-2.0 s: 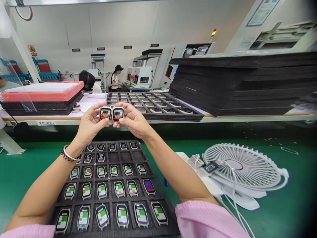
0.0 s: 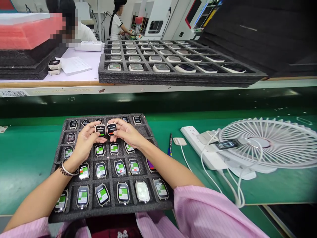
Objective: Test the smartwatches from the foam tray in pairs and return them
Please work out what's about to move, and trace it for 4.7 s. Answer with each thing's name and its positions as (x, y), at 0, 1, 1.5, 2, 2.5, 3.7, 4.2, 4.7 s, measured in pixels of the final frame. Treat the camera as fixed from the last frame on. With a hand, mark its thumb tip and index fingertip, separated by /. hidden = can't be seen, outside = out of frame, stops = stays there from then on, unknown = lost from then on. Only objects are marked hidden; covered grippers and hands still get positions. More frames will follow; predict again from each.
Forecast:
white square smartwatch: (101, 130) (102, 128) (114, 132) stops
white square smartwatch: (112, 129) (115, 125) (126, 130) (127, 131) stops
white square smartwatch: (69, 153) (69, 153) (69, 153) (69, 153) (68, 152) (100, 137) stops
white square smartwatch: (84, 154) (84, 154) (84, 154) (84, 154) (81, 153) (111, 134) stops
left hand: (102, 132)/(99, 123) (110, 135)/(103, 122) (117, 138)/(116, 128) (66, 154)/(67, 145) (72, 157)/(70, 149) (101, 136)/(101, 131) (103, 137)/(102, 132) (104, 138)/(101, 132)
right hand: (113, 134)/(109, 123) (117, 133)/(112, 117) (127, 135)/(122, 127) (111, 143)/(107, 137) (85, 157)/(85, 148) (109, 135)/(108, 129) (109, 138)/(108, 131) (109, 138)/(107, 130)

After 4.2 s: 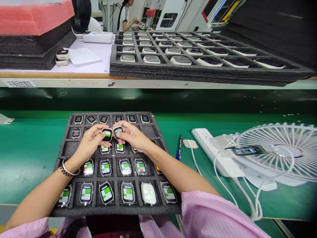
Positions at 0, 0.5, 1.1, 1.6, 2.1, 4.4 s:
white square smartwatch: (106, 135) (106, 134) (106, 131) (103, 127) (100, 123) hidden
white square smartwatch: (118, 132) (117, 132) (118, 127) (121, 126) (127, 124) hidden
left hand: (109, 134)/(108, 128) (110, 135)/(107, 128) (114, 142)/(109, 121) unknown
right hand: (115, 135)/(114, 127) (115, 135)/(113, 127) (119, 135)/(115, 120) unknown

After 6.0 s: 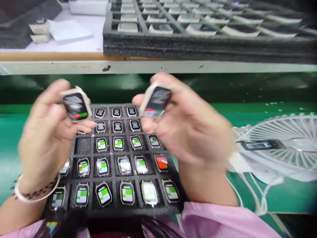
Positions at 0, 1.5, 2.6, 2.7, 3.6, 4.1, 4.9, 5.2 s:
white square smartwatch: hidden (103, 120) hidden hidden (76, 86) (65, 60) hidden hidden
white square smartwatch: hidden (119, 117) hidden hidden (116, 82) (119, 105) (121, 110) (125, 108)

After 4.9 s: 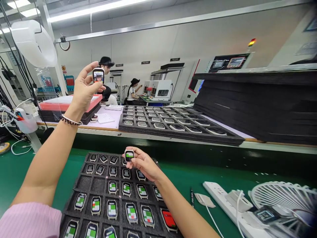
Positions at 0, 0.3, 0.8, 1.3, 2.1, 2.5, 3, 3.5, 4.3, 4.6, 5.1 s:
white square smartwatch: (99, 77) (103, 86) (101, 100) (112, 151) (114, 160) (114, 160) (115, 161) (116, 161) (117, 162) (116, 162) (114, 162)
white square smartwatch: (129, 155) (131, 155) (133, 155) (132, 155) (126, 164) (126, 163) (128, 162) stops
left hand: (104, 85)/(98, 64) (108, 92)/(102, 73) (107, 105)/(103, 90) (113, 155)/(112, 145) (117, 163)/(115, 157) (114, 163)/(114, 156) (115, 165)/(115, 157) (115, 165)/(115, 156) (115, 162)/(116, 157) (114, 161)/(115, 157) (116, 163)/(115, 158)
right hand: (130, 160)/(126, 149) (132, 159)/(128, 148) (134, 159)/(130, 148) (133, 159)/(130, 148) (124, 164)/(123, 157) (127, 168)/(124, 156) (128, 164)/(125, 156) stops

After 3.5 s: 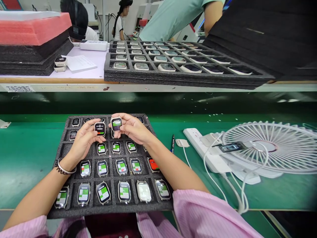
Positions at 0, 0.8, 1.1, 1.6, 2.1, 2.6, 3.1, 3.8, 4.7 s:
white square smartwatch: (100, 129) (101, 130) (100, 129) (97, 131) (80, 135) (71, 149) hidden hidden (70, 150)
white square smartwatch: (116, 124) (118, 123) (118, 124) (119, 124) (132, 120) (146, 125) (143, 132) hidden (143, 132)
white square smartwatch: (102, 148) (102, 148) (102, 148) (102, 148) (102, 148) (102, 148) (102, 148) (102, 134) (103, 137)
white square smartwatch: (116, 147) (116, 147) (116, 147) (116, 147) (116, 147) (116, 147) (116, 147) (116, 138) (116, 135)
left hand: (100, 132)/(99, 121) (99, 128)/(100, 121) (98, 127)/(100, 121) (101, 129)/(99, 122) (84, 142)/(81, 126) (70, 154)/(72, 141) (93, 153)/(95, 142) (105, 143)/(102, 130) (102, 134)/(102, 131)
right hand: (118, 129)/(113, 117) (117, 129)/(114, 118) (117, 129)/(114, 118) (117, 129)/(114, 118) (125, 122)/(123, 114) (144, 132)/(142, 119) (141, 135)/(136, 127) (114, 148)/(113, 137) (113, 134)/(112, 130)

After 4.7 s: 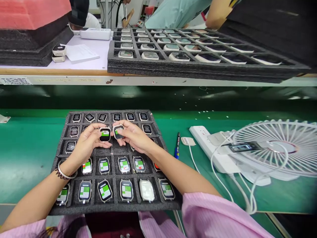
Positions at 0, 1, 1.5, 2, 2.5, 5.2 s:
white square smartwatch: (105, 134) (105, 136) (104, 133) (102, 139) (98, 151) hidden
white square smartwatch: (118, 132) (118, 133) (117, 131) (155, 190) (162, 173) hidden
left hand: (104, 131)/(104, 127) (106, 136)/(104, 129) (108, 138)/(105, 125) unknown
right hand: (116, 131)/(114, 126) (115, 136)/(112, 127) (115, 137)/(112, 126) (147, 234)/(135, 181) (170, 195)/(142, 143) unknown

